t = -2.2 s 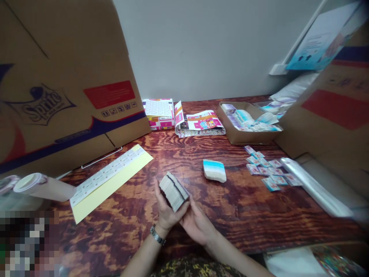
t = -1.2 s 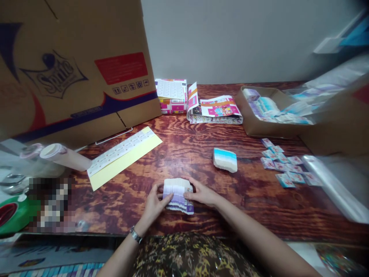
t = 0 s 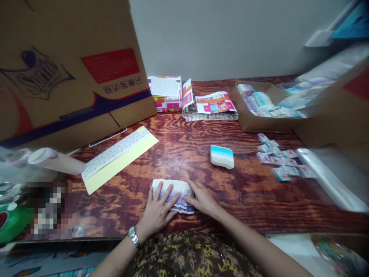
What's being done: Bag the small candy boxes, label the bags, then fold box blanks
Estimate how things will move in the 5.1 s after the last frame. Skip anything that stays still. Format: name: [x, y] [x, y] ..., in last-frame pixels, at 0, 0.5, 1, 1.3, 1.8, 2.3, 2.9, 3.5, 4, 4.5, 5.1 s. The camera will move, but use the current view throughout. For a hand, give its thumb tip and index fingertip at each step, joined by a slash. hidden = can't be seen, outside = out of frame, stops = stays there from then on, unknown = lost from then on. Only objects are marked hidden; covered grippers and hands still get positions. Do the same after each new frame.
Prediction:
stack of purple box blanks: [172, 195] [169, 197] [170, 197] [170, 197] [168, 196] [167, 198] [164, 200] stops
small purple candy box: hidden hidden hidden hidden hidden hidden [191, 209] [191, 211] [189, 208] [190, 205] [196, 203]
left hand: [174, 209]/[180, 194] [179, 218]/[185, 199] [142, 161]/[139, 152] [140, 156]/[136, 149] [149, 156]/[143, 146] [183, 217]/[188, 200] [187, 219]/[189, 199] [187, 220]/[185, 197] [185, 210]/[184, 198] [187, 206]/[189, 200] [194, 210]/[192, 194]
right hand: [185, 197]/[184, 180] [189, 195]/[186, 180] [190, 194]/[186, 183] [190, 195]/[186, 183] [191, 201]/[187, 182] [191, 204]/[190, 187] [195, 199]/[194, 198] [193, 207]/[189, 201] [197, 211]/[193, 205] [198, 211]/[193, 206] [200, 213]/[197, 205]

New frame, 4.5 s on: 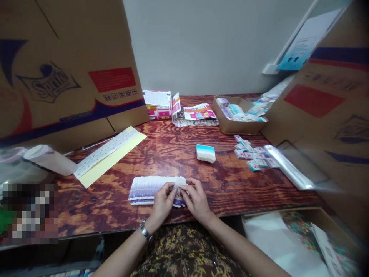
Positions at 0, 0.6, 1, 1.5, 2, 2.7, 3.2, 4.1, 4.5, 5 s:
small purple candy box: [179, 189] [183, 184] [185, 180] [181, 177] [163, 149] [161, 145] stops
small purple candy box: hidden hidden hidden hidden hidden [188, 181] [187, 175] [185, 177] [174, 167] [163, 155]
left hand: [176, 189]/[178, 185] [182, 190]/[180, 176] [184, 190]/[184, 177] [181, 184]/[178, 167] [180, 167]/[177, 152] [190, 195]/[183, 176] [185, 186]/[181, 171] [184, 187]/[181, 169] [179, 170]/[170, 152] [189, 195]/[183, 175]
right hand: [185, 191]/[181, 187] [186, 187]/[184, 183] [192, 180]/[186, 173] [185, 178]/[179, 172] [188, 190]/[189, 173] [192, 179]/[190, 179] [194, 182]/[190, 175] [188, 176]/[183, 174] [186, 184]/[187, 168] [190, 180]/[189, 177]

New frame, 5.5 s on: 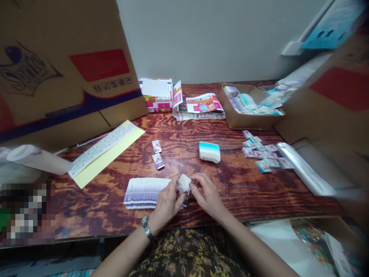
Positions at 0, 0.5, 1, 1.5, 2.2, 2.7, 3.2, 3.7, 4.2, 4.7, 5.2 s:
small purple candy box: [183, 184] [182, 185] [173, 165] [172, 144] stops
small purple candy box: hidden hidden hidden [187, 190] [183, 190] [180, 189] [164, 144] stops
small purple candy box: hidden hidden hidden hidden hidden hidden [183, 188] [184, 190] [182, 186] [179, 189] [171, 169]
left hand: [182, 194]/[179, 175] [181, 194]/[178, 174] [177, 175]/[166, 155] [188, 200]/[182, 178] [183, 195]/[184, 183] [180, 193]/[175, 172] [182, 198]/[181, 180] [181, 200]/[182, 185] [180, 196]/[183, 184] [179, 194]/[174, 174] [181, 195]/[182, 178]
right hand: [191, 185]/[189, 178] [187, 182]/[184, 179] [187, 183]/[185, 166] [189, 185]/[186, 183] [189, 189]/[183, 186] [184, 190]/[177, 184] [185, 192]/[184, 176] [190, 185]/[187, 182] [190, 185]/[184, 181] [184, 190]/[177, 185] [184, 193]/[183, 176]

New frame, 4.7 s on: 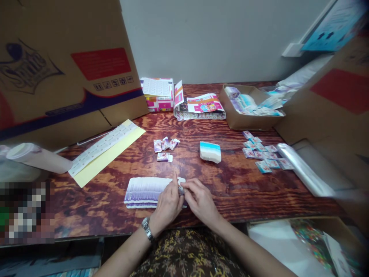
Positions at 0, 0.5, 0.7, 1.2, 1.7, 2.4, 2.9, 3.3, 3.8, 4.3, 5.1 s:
small purple candy box: [181, 189] [173, 169] stops
small purple candy box: hidden [185, 189] [184, 195] [185, 188] [185, 190] [159, 164] [158, 167] stops
small purple candy box: hidden hidden hidden hidden hidden hidden [183, 187] [183, 188] [182, 185] [181, 190] [172, 179]
left hand: [180, 194]/[176, 173] [182, 195]/[183, 178] [183, 202]/[180, 182] [182, 196]/[179, 179] [183, 197]/[182, 180] [177, 180]/[172, 161] [184, 195]/[180, 177] [181, 197]/[179, 179] [181, 193]/[179, 175] [179, 197]/[180, 184] [178, 180]/[169, 160]
right hand: [186, 190]/[179, 185] [185, 193]/[184, 175] [188, 186]/[186, 181] [191, 186]/[188, 181] [189, 184]/[184, 181] [181, 194]/[181, 173] [186, 182]/[185, 182] [187, 183]/[184, 184] [190, 186]/[186, 180] [189, 186]/[183, 178] [181, 193]/[183, 171]

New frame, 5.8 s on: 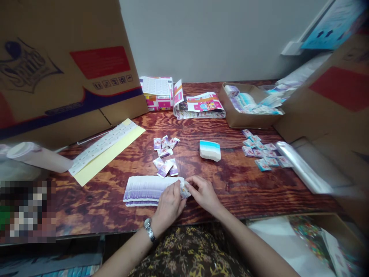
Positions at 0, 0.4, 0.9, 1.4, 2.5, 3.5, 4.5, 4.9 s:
small purple candy box: [184, 189] [180, 184] [180, 186] hidden [170, 153] stops
small purple candy box: hidden hidden hidden hidden [181, 188] [178, 187] [145, 152] [145, 152]
left hand: [184, 198]/[182, 181] [180, 192]/[177, 176] [180, 194]/[175, 173] [175, 175]/[162, 155] [179, 197]/[178, 181] [177, 194]/[174, 175] [180, 199]/[178, 182] [177, 193]/[174, 178]
right hand: [187, 184]/[185, 184] [187, 192]/[182, 184] [183, 184]/[180, 184] [182, 188]/[183, 168] [186, 184]/[183, 184] [182, 190]/[174, 184] [184, 186]/[183, 185] [184, 192]/[178, 186]

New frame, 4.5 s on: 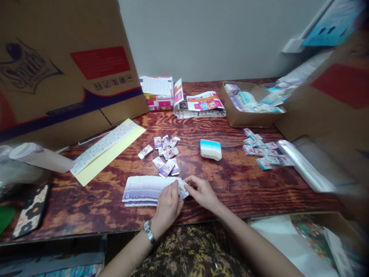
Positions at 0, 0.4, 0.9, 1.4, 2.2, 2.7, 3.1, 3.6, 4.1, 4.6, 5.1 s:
small purple candy box: [182, 189] [178, 184] [180, 184] [177, 187] [156, 160] stops
small purple candy box: hidden hidden hidden hidden [180, 192] [177, 186] [179, 188] [177, 186] [158, 170] stops
left hand: [181, 198]/[179, 181] [178, 192]/[176, 177] [178, 194]/[175, 176] [176, 190]/[172, 172] [179, 203]/[174, 182] [177, 194]/[172, 177] [179, 196]/[180, 185] [176, 192]/[173, 173] [176, 194]/[175, 177] [181, 199]/[177, 181] [176, 193]/[176, 181]
right hand: [186, 185]/[184, 184] [185, 191]/[179, 185] [186, 179]/[180, 176] [180, 191]/[174, 180] [186, 185]/[183, 183] [187, 186]/[183, 179] [186, 185]/[182, 180] [181, 191]/[173, 184] [177, 194]/[174, 176] [182, 187]/[180, 187] [182, 196]/[177, 192]

